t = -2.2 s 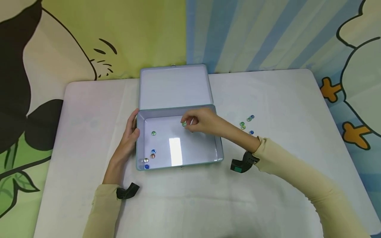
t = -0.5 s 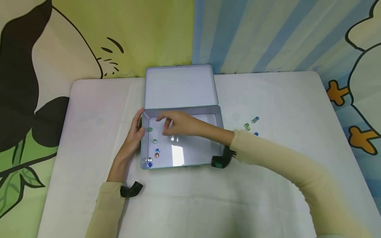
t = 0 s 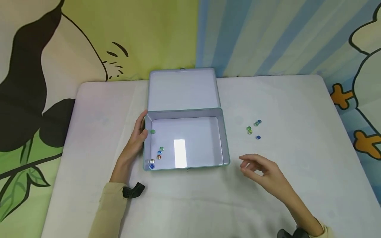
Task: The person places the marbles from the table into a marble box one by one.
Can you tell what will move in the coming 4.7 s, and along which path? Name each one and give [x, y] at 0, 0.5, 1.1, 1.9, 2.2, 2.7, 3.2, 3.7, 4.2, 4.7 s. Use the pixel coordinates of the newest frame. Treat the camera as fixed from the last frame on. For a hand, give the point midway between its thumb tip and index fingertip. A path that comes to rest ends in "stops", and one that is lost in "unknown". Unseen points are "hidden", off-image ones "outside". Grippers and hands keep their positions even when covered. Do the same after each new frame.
dark blue glass marble: [258, 138] [258, 138] [258, 138] [261, 129] [262, 129] [246, 131] [192, 125] [170, 131] [171, 134] [174, 148]
right hand: [240, 165] [255, 171] [260, 148] [258, 131] [257, 131] [241, 132] [186, 130] [166, 135] [166, 137] [195, 141]

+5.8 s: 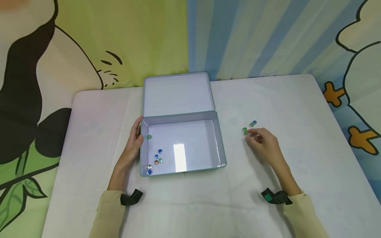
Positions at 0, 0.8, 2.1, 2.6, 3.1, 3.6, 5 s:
yellow-green glass marble: [246, 133] [245, 135] [180, 129] [161, 133] [161, 135] [162, 151] [162, 151]
right hand: [248, 135] [244, 137] [179, 132] [158, 137] [158, 139] [188, 134] [256, 121]

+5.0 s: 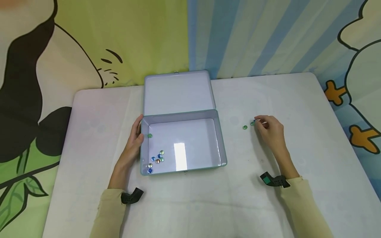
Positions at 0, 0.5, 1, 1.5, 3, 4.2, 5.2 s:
light blue glass marble: [255, 120] [255, 120] [251, 123] [215, 133] [169, 136] [164, 164] [164, 164]
right hand: [256, 120] [254, 120] [250, 122] [214, 135] [166, 141] [171, 134] [244, 131]

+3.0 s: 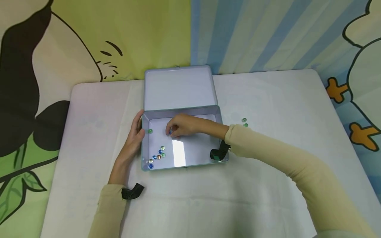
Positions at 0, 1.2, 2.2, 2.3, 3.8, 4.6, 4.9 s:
light blue glass marble: [170, 132] [166, 161] stops
green glass marble: [246, 125] [246, 125] [247, 126] [247, 126] [223, 126] [174, 125] [168, 128]
right hand: [167, 137] [172, 130] [246, 128] [247, 127] [218, 129] [169, 128] [163, 129]

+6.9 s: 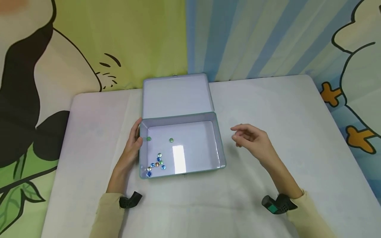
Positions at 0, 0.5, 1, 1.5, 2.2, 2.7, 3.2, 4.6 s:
clear green glass marble: [241, 125] [241, 125] [242, 124] [239, 124] [238, 125] [229, 123] [208, 124] [184, 132]
right hand: [230, 135] [248, 142] [242, 124] [239, 124] [236, 124] [226, 124] [205, 126] [179, 137]

